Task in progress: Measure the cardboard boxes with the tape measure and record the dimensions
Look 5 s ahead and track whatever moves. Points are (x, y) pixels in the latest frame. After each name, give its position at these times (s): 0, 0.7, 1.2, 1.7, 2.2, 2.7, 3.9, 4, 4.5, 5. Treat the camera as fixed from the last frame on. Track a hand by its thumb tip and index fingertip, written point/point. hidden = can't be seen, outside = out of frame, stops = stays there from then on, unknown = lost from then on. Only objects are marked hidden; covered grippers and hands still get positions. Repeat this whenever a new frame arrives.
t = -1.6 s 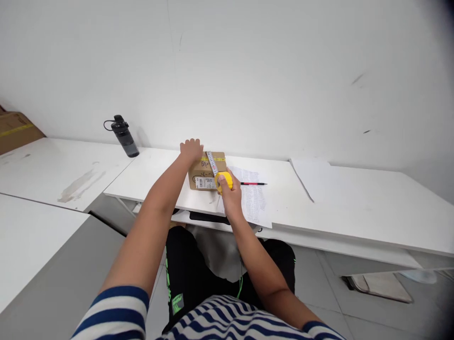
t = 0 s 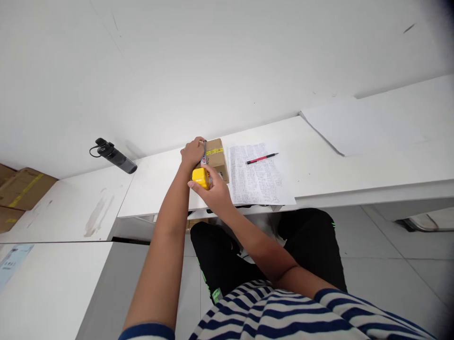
yellow tape measure: (201, 178) (196, 180) (199, 172) (194, 172) (192, 169) (196, 167) (197, 171) stops
red and black pen: (262, 158) (262, 158) (262, 158) (262, 158) (271, 150) (290, 157) (305, 169) stops
right hand: (189, 181)/(198, 165) (187, 191)/(194, 163) (189, 183)/(198, 157) (277, 145)/(275, 136) (291, 142)/(283, 143) (289, 147)/(284, 135) (281, 169)/(293, 178) (281, 170)/(293, 178) (283, 170)/(297, 177) (284, 170)/(299, 176)

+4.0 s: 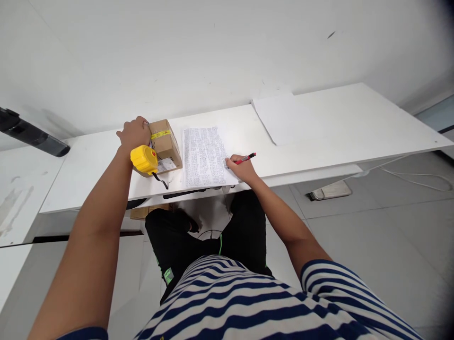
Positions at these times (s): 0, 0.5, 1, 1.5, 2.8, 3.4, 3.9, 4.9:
small cardboard box with yellow tape: (163, 145) (164, 146) (164, 145) (164, 145) (159, 153) (156, 151) (140, 162) (149, 159)
yellow tape measure: (144, 160) (144, 159) (145, 159) (145, 159) (139, 170) (109, 183) (148, 153) (128, 123)
red and black pen: (243, 160) (244, 159) (245, 158) (245, 158) (228, 161) (220, 164) stops
left hand: (144, 123)/(147, 125) (144, 123)/(147, 125) (144, 123)/(147, 125) (144, 123)/(147, 125) (140, 129)/(148, 130) (141, 123)/(145, 126) (111, 159)/(122, 158) (117, 165)/(136, 166)
right hand: (225, 160)/(234, 167) (227, 160)/(237, 166) (228, 160)/(239, 166) (229, 160)/(239, 167) (232, 158)/(235, 142) (144, 179)/(131, 156) (164, 138)/(168, 129) (145, 109)/(143, 116)

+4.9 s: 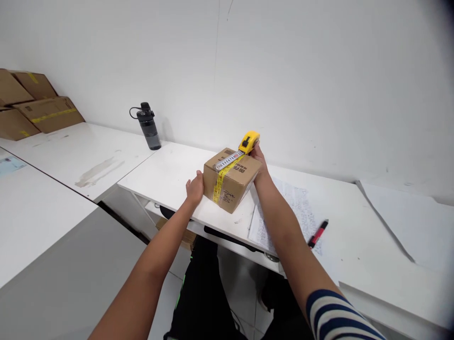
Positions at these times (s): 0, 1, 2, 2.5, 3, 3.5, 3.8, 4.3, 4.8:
small cardboard box with yellow tape: (231, 179) (234, 179) (239, 171) stops
yellow tape measure: (249, 143) (256, 142) (445, 145) (375, 237) (389, 238) stops
red and black pen: (318, 234) (318, 234) (318, 234) (318, 234) (331, 217) (386, 257) (379, 253) stops
left hand: (198, 170)/(206, 178) (200, 171)/(209, 181) (202, 166)/(205, 177) (207, 173)/(196, 168) stops
right hand: (255, 137)/(246, 141) (262, 137)/(253, 140) (402, 155)/(437, 134) (354, 231)/(355, 220) (327, 219)/(322, 219) (346, 229)/(328, 235) (337, 230)/(332, 246) (337, 232)/(334, 248) (337, 233)/(335, 249)

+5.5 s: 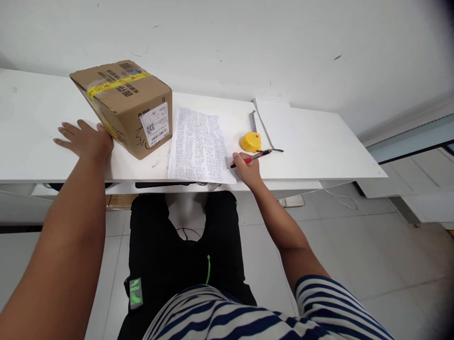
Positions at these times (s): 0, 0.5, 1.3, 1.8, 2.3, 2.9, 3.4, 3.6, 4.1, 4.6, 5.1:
small cardboard box with yellow tape: (126, 108) (126, 108) (126, 108) (126, 108) (126, 108) (126, 108) (126, 108) (126, 108) (126, 108) (140, 119) (59, 146)
yellow tape measure: (250, 142) (250, 142) (250, 142) (250, 142) (230, 107) (112, 97) (158, 98) (209, 111) (264, 218) (227, 239) (227, 238)
red and black pen: (251, 159) (251, 158) (250, 160) (212, 159) (208, 166) stops
left hand: (99, 126)/(77, 123) (99, 126)/(77, 122) (99, 127)/(77, 123) (98, 127)/(76, 125) (94, 132)/(76, 130) (96, 133)/(78, 130) (97, 133)/(78, 130) (95, 133)/(76, 130) (94, 121)/(80, 123) (145, 104)/(101, 33) outside
right hand: (233, 151)/(233, 166) (232, 151)/(232, 166) (231, 153)/(230, 163) (224, 154)/(225, 140) (230, 108)/(235, 97) (145, 89)/(151, 77) (193, 90)/(184, 85) (235, 102)/(214, 105) (272, 214)/(260, 208) (237, 230)/(224, 236) (239, 227)/(223, 229)

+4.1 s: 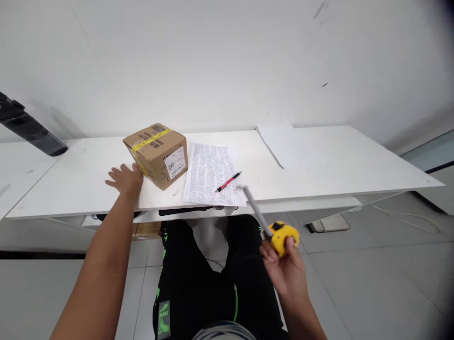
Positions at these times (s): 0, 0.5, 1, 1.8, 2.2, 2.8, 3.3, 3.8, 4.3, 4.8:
small cardboard box with yellow tape: (157, 156) (166, 159) (116, 184) (102, 197) (112, 193) (113, 190) (113, 189) (115, 190) (118, 189) (119, 189)
yellow tape measure: (283, 237) (249, 262) (250, 261) (117, 169) (118, 170) (121, 164) (121, 163) (121, 164) (152, 153) (154, 156)
left hand: (135, 163)/(125, 165) (169, 149)/(144, 114) (81, 182)/(61, 173) (34, 157)/(72, 164) (88, 149)/(84, 158) (99, 155)/(98, 166) (100, 155)/(100, 167) (102, 156)/(101, 169) (107, 156)/(104, 166) (106, 155)/(103, 166)
right hand: (288, 231)/(278, 226) (258, 251)/(246, 259) (260, 248)/(244, 251) (119, 166)/(134, 159) (119, 168)/(135, 160) (123, 164)/(132, 158) (126, 163)/(133, 159) (127, 166)/(134, 158) (158, 153)/(163, 148) (153, 155)/(161, 150)

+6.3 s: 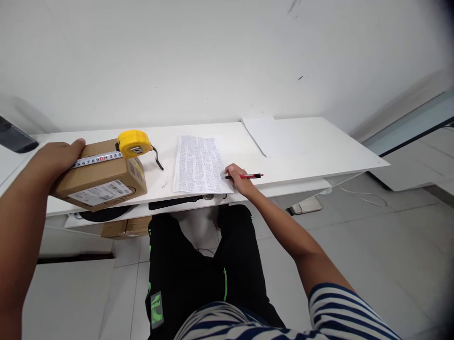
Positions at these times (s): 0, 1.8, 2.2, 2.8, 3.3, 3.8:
yellow tape measure: hidden hidden (143, 161) (142, 159) (134, 156) (141, 158)
right hand: (228, 166)/(229, 177) (227, 172)/(236, 179) (228, 174)/(236, 184) (229, 174)/(237, 184) (230, 173)/(240, 180) (228, 166)/(230, 177)

